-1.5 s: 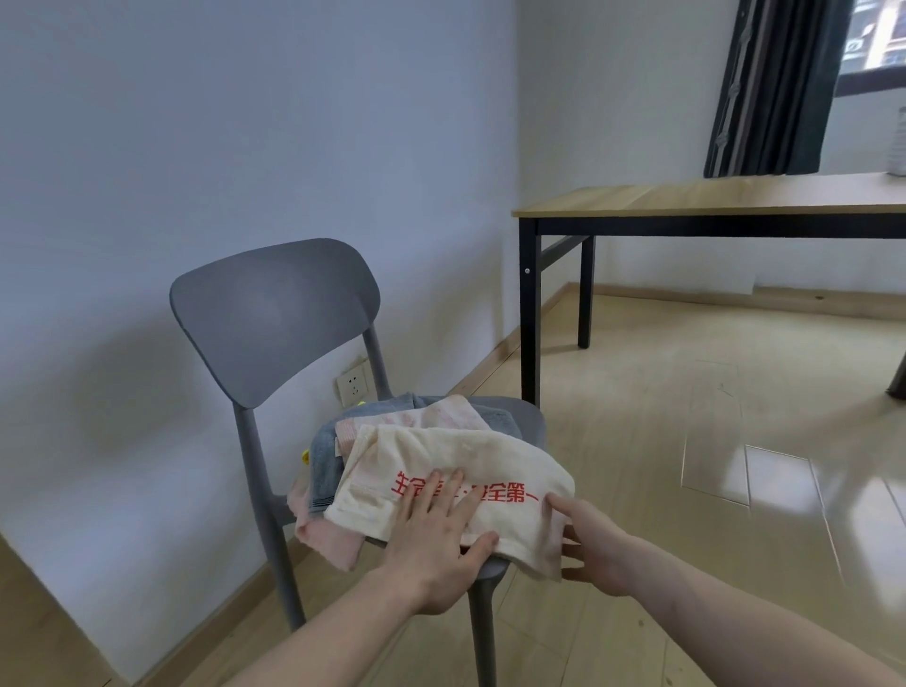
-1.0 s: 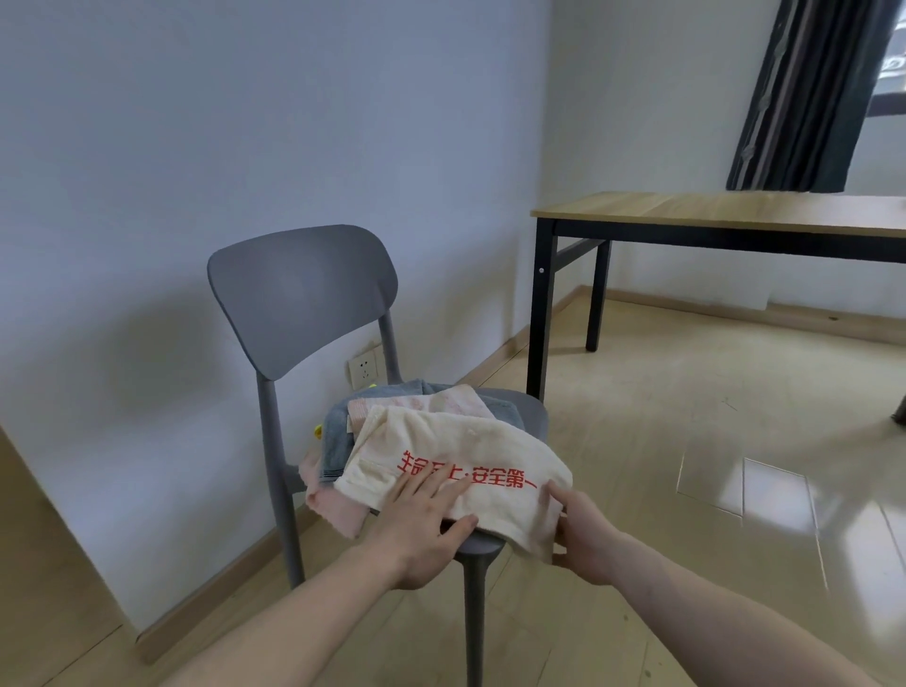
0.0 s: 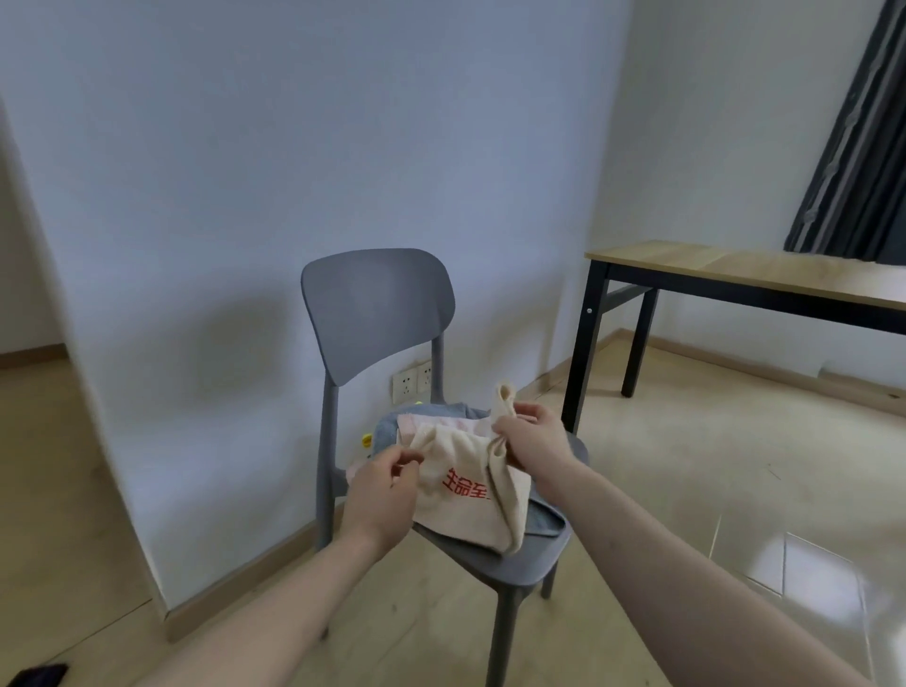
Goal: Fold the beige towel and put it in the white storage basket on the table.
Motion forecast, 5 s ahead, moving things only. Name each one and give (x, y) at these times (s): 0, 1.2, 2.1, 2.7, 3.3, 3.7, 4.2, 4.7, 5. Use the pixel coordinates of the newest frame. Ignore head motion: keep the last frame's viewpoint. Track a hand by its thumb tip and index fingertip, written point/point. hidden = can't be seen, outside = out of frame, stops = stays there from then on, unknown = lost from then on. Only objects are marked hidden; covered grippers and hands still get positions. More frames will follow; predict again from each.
beige towel with red lettering: (467, 479) (497, 488) (482, 513) (470, 513) (481, 494) (489, 526) (496, 505) (499, 473) (505, 426)
left hand: (414, 457)/(430, 457) (473, 492)/(434, 475) (453, 492)/(467, 480) (458, 480)/(452, 491) (468, 476)/(461, 455) (469, 561)/(474, 500) (471, 498)/(457, 479) (469, 448)/(444, 437) (477, 390)/(471, 393)
right hand: (497, 426)/(508, 410) (529, 469)/(532, 472) (498, 484)/(500, 453) (468, 519)/(486, 470) (491, 516)/(491, 482) (522, 536)/(503, 500) (531, 529)/(533, 496) (529, 497)/(532, 471) (527, 443)/(535, 424)

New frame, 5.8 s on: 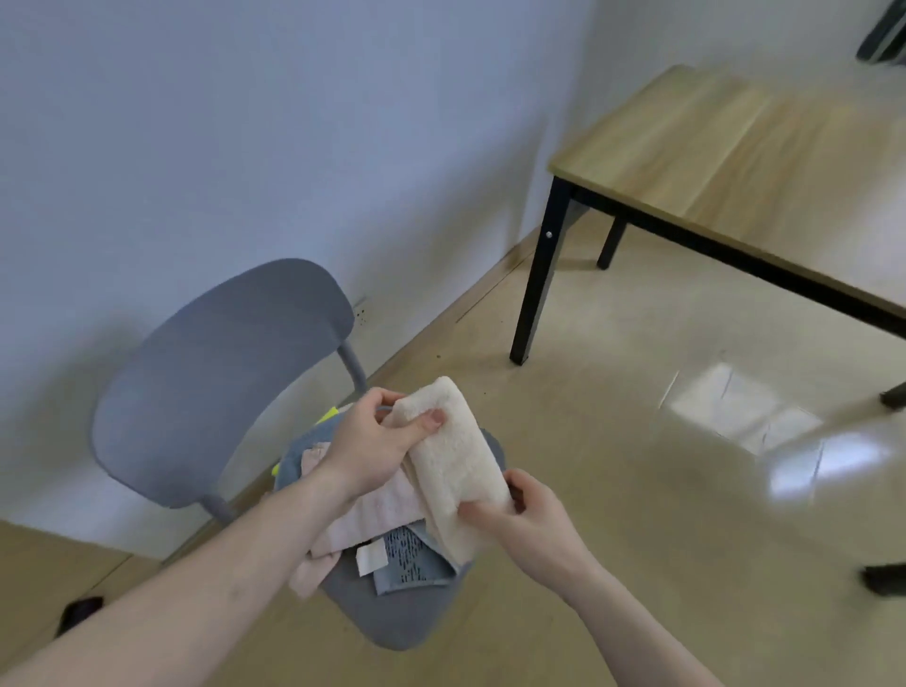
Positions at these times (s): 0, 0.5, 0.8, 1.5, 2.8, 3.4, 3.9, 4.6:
beige towel with red lettering: (454, 470) outside outside outside outside outside outside outside
left hand: (446, 414)/(418, 406) outside outside outside outside outside outside outside

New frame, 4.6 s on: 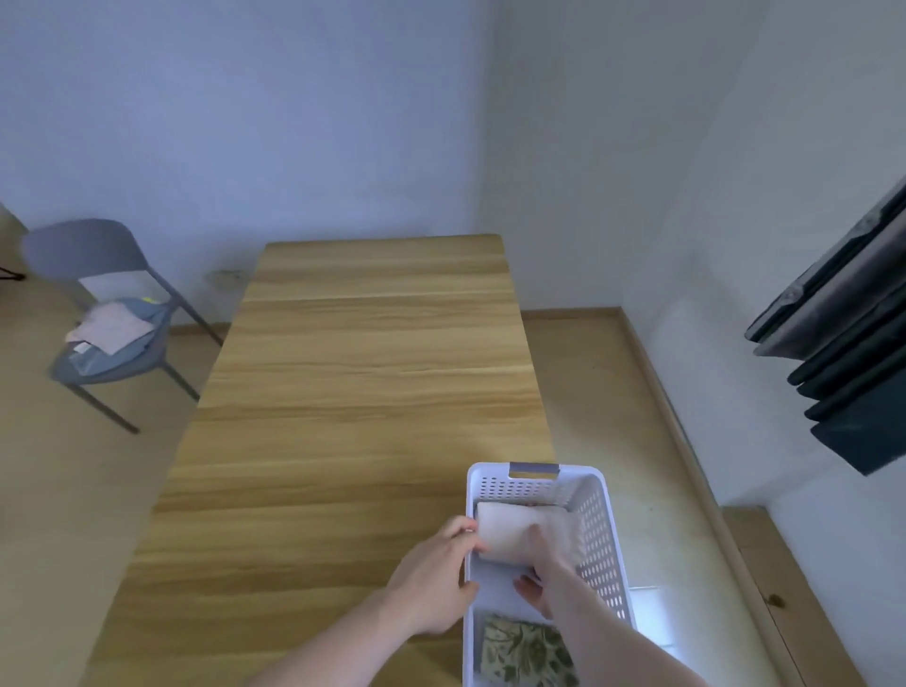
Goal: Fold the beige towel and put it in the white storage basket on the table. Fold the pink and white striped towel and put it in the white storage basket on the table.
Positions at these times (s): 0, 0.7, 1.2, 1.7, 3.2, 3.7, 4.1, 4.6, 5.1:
left hand: (473, 578)/(484, 547) (268, 580)/(274, 549) outside outside outside outside outside (53, 319)/(77, 315) (99, 323)/(108, 315)
right hand: (526, 522)/(523, 558) (361, 508)/(366, 479) outside outside outside outside outside (49, 323)/(63, 314) (96, 342)/(98, 337)

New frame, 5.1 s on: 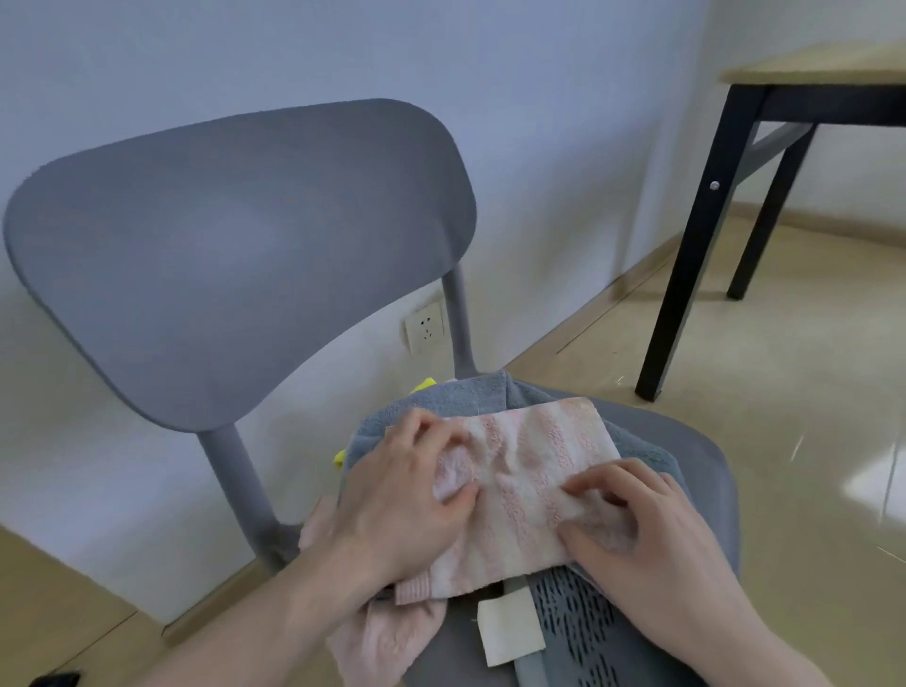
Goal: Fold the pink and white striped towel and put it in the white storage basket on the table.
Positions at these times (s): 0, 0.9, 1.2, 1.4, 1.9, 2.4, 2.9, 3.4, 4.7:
pink and white striped towel: (510, 493) (509, 499) (509, 513) (502, 522) outside outside outside outside outside
left hand: (483, 479)/(472, 440) (445, 468)/(444, 450) (435, 474)/(444, 474) (432, 466)/(437, 466) outside outside outside outside outside
right hand: (561, 536)/(564, 509) (571, 543)/(570, 512) (587, 556)/(587, 514) (604, 585)/(605, 531) outside outside outside outside outside

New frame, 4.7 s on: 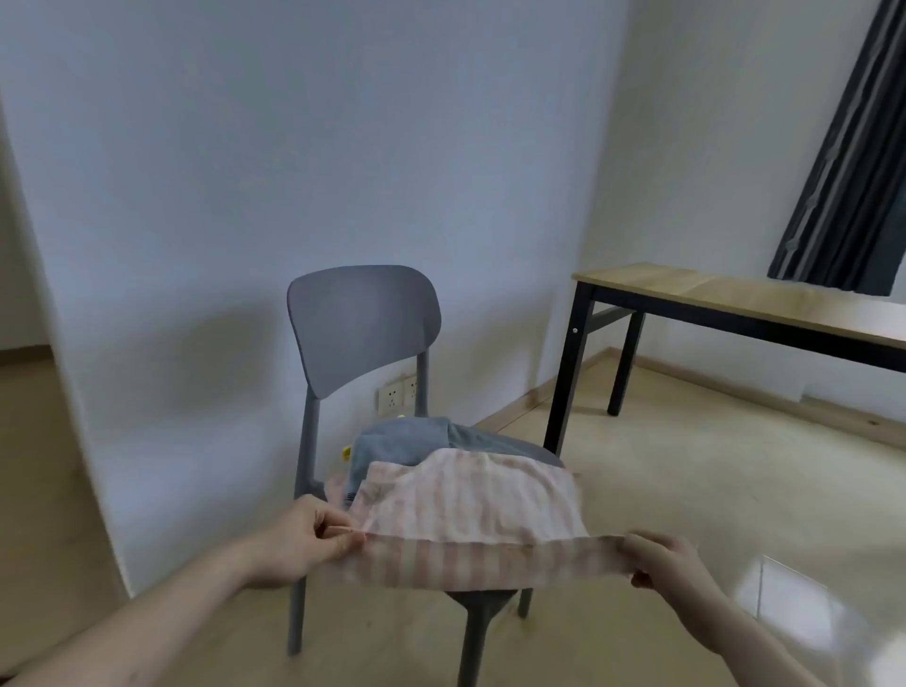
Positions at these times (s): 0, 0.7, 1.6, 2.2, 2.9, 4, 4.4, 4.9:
pink and white striped towel: (470, 521) (472, 489) (465, 500) (459, 496) (472, 496) (403, 489) (416, 490) (461, 488)
left hand: (369, 529)/(332, 554) (384, 425)/(373, 449) (406, 468)/(397, 476) (378, 427)/(373, 429) (366, 436)/(360, 417) (358, 483)/(352, 476) (381, 486)/(348, 469) (397, 476)/(390, 466)
right hand: (620, 545)/(618, 570) (584, 441)/(585, 450) (568, 466)/(567, 472) (568, 464)/(576, 473) (572, 460)/(574, 478) (425, 451)/(431, 434) (458, 477)/(480, 473) (515, 458)/(508, 459)

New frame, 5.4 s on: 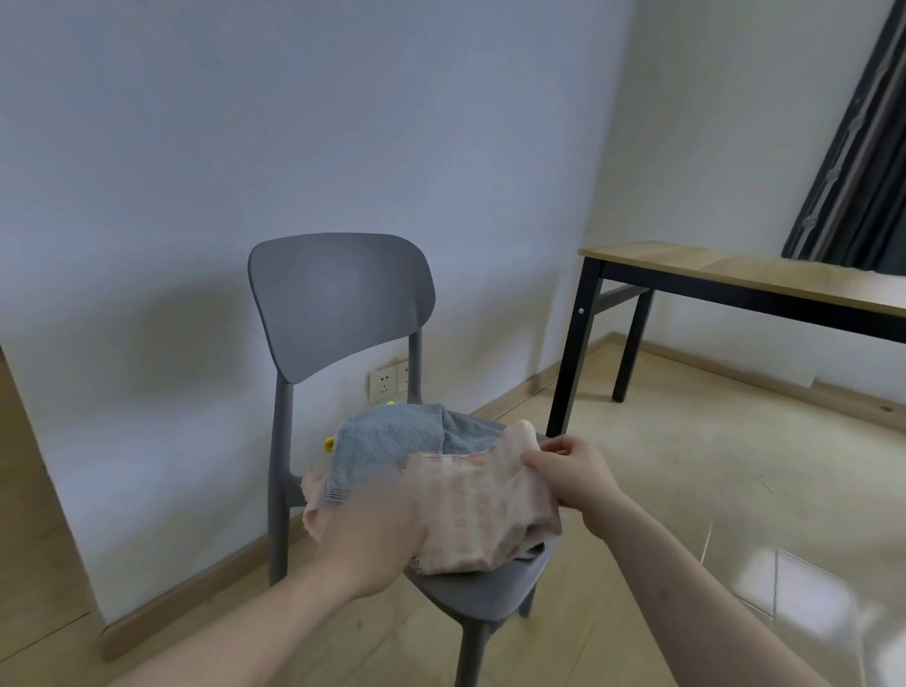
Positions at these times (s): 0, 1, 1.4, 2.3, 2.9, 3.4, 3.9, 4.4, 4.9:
pink and white striped towel: (474, 507) (440, 504) (440, 508) (493, 520) (510, 472) outside outside outside outside
left hand: (429, 515)/(419, 491) (415, 496)/(400, 514) (415, 529)/(399, 501) (469, 491)/(457, 437) (476, 448)/(469, 442) outside outside outside outside
right hand: (527, 455)/(534, 456) (457, 481)/(471, 458) (448, 503)/(463, 498) (499, 503)/(484, 489) (519, 455)/(517, 465) outside outside outside outside

